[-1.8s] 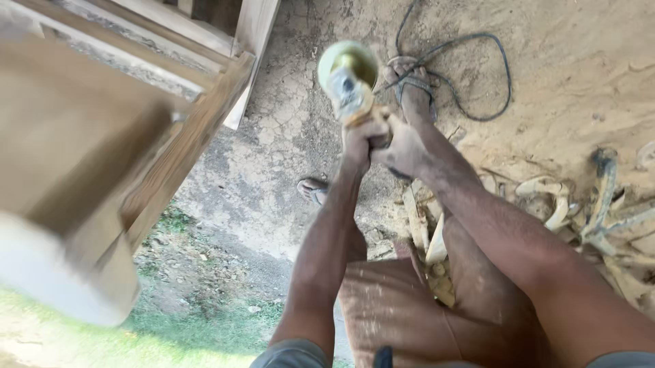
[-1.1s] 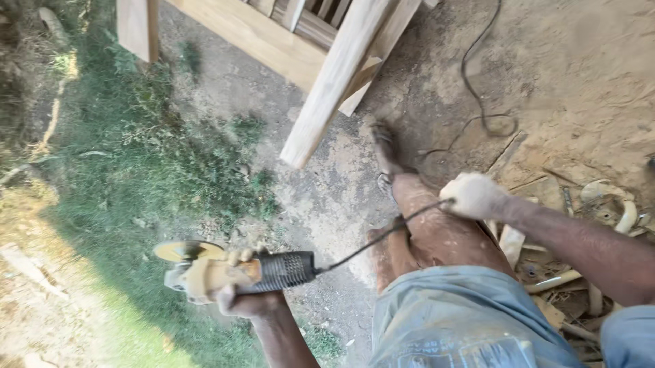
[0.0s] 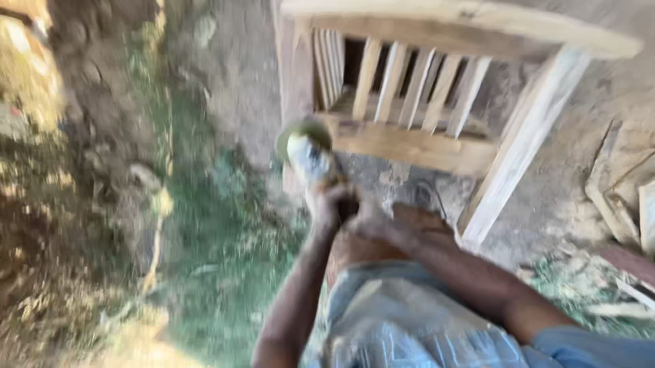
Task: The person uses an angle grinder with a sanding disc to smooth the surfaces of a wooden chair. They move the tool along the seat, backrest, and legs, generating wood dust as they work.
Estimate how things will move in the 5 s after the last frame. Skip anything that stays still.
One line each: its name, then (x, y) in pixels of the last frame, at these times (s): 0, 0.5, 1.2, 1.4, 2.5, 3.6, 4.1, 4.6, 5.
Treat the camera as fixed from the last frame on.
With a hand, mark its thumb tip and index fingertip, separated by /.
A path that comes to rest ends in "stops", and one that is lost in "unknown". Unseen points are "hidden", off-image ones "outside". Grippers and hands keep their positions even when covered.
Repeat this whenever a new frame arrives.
yellow angle grinder with sanding disc: (319, 174) (307, 46) (353, 41) (319, 40) (431, 66) (535, 72) (498, 62) (457, 52) (422, 45)
left hand: (347, 188)/(345, 184) (329, 59)/(320, 48) (368, 62)/(366, 50) (341, 57)/(338, 46) (448, 92)/(443, 88) (534, 108)/(527, 99) (504, 94)/(497, 86) (463, 85)/(457, 79) (432, 76)/(430, 66)
right hand: (342, 227)/(335, 195) (319, 95)/(327, 81) (342, 94)/(346, 73) (331, 96)/(336, 76) (413, 122)/(413, 113) (491, 111)/(489, 104) (454, 106)/(456, 99) (419, 103)/(423, 91) (385, 100)/(389, 89)

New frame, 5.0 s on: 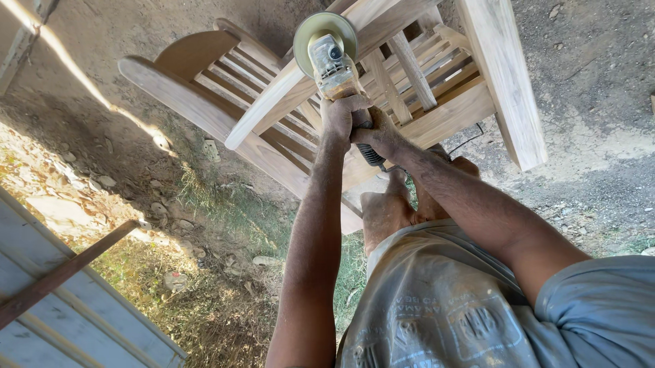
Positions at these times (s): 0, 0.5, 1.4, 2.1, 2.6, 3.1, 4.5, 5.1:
yellow angle grinder with sanding disc: (339, 81) (307, 112) (438, 7) (331, 78) (292, 109) (309, 113) (289, 139) (290, 137)
left hand: (366, 102)/(359, 90) (339, 119)/(338, 114) (470, 34)/(455, 28) (359, 93)/(352, 86) (318, 123)/(313, 115) (339, 122)/(336, 114) (308, 145)/(306, 140) (310, 141)/(307, 136)
right hand: (351, 140)/(348, 126) (348, 158)/(346, 129) (433, 75)/(430, 65) (347, 133)/(345, 113) (318, 158)/(316, 137) (352, 155)/(349, 139) (314, 177)/(318, 158) (319, 174)/(319, 154)

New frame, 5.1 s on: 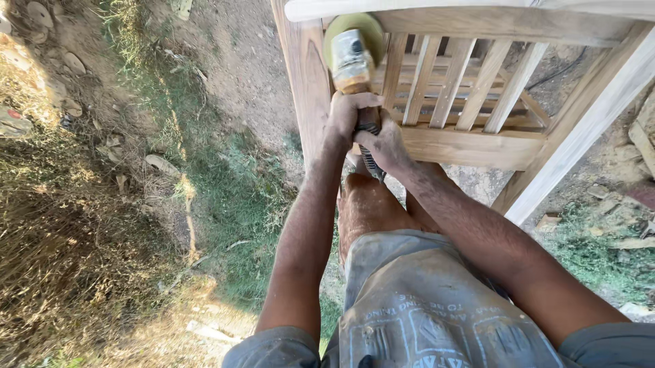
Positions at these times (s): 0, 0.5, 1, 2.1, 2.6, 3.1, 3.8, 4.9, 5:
yellow angle grinder with sanding disc: (353, 77) (379, 85) (371, 84) (536, 99) (478, 93) (433, 89) (481, 93) (483, 86) (511, 90)
left hand: (374, 99)/(370, 90) (406, 110)/(400, 98) (392, 107)/(389, 98) (551, 137)/(540, 123) (492, 128)/(486, 116) (454, 123)/(449, 113) (496, 127)/(487, 122) (512, 116)/(501, 105) (536, 124)/(523, 112)
right hand: (356, 137)/(363, 115) (385, 145)/(395, 120) (369, 142)/(374, 118) (492, 152)/(496, 134) (446, 147)/(449, 126) (411, 146)/(416, 125) (452, 151)/(456, 133) (474, 154)/(475, 137) (495, 160)/(495, 139)

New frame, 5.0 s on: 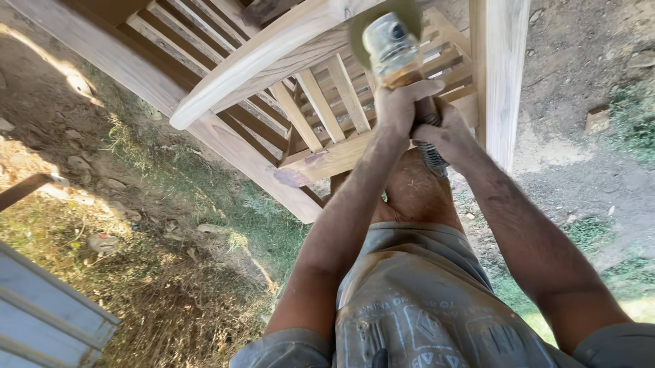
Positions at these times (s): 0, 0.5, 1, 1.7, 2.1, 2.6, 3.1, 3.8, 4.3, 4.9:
yellow angle grinder with sanding disc: (397, 63) (329, 111) (404, 77) (323, 123) (401, 96) (304, 138) (365, 110) (351, 122) (366, 108) (341, 127)
left hand: (434, 85)/(422, 75) (367, 127)/(362, 118) (427, 108)/(419, 98) (355, 141)/(347, 130) (427, 123)/(417, 111) (334, 153)/(333, 142) (379, 146)/(374, 133) (352, 158)/(350, 135) (367, 146)/(364, 137) (345, 161)/(344, 151)
right hand: (417, 135)/(415, 110) (358, 164)/(360, 128) (392, 138)/(390, 121) (347, 173)/(351, 142) (397, 156)/(397, 134) (335, 183)/(342, 152) (338, 159)/(340, 143) (312, 157)/(312, 141) (331, 154)/(331, 142) (313, 169)/(316, 154)

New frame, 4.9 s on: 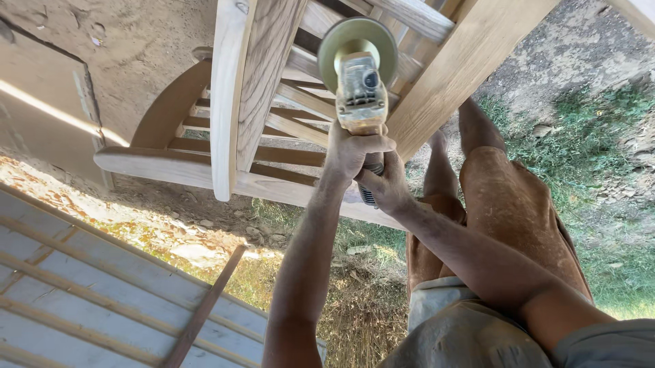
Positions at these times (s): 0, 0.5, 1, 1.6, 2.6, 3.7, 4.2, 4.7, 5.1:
yellow angle grinder with sanding disc: (361, 104) (385, 102) (344, 98) (369, 108) (352, 123) (331, 134) (321, 124) (355, 143) (343, 147)
left hand: (388, 143)/(382, 130) (398, 145)/(386, 110) (371, 140)/(364, 123) (387, 143)/(379, 120) (375, 159)/(368, 138) (355, 168)/(351, 153) (347, 160)/(344, 148) (365, 182)/(355, 149) (354, 183)/(344, 150)
right hand: (355, 173)/(355, 152) (357, 166)/(358, 145) (335, 169)/(337, 149) (355, 169)/(357, 151) (343, 182)/(343, 163) (325, 188)/(331, 158) (323, 182)/(331, 158) (331, 199)/(333, 177) (318, 201)/(318, 183)

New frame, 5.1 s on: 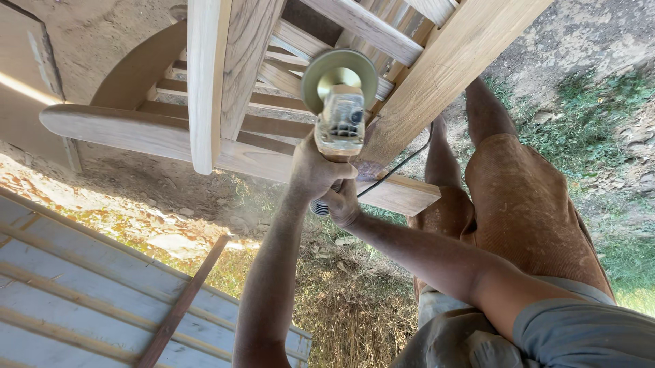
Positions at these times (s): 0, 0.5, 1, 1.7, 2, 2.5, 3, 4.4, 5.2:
yellow angle grinder with sanding disc: (341, 128) (296, 142) (328, 120) (304, 129) (328, 145) (344, 145) (299, 139) (408, 161) outside
left hand: (353, 169)/(342, 132) (326, 176)/(324, 159) (350, 160)/(345, 140) (331, 166)/(328, 148) (347, 181)/(342, 157) (349, 184)/(338, 145) (321, 177)/(318, 157) (452, 179)/(439, 165) outside
right hand: (311, 189)/(311, 169) (300, 196)/(308, 164) (318, 183)/(317, 168) (303, 188)/(312, 156) (317, 201)/(319, 179) (316, 200)/(315, 182) (291, 197)/(298, 167) (444, 219)/(435, 176) (587, 72)/(545, 54)

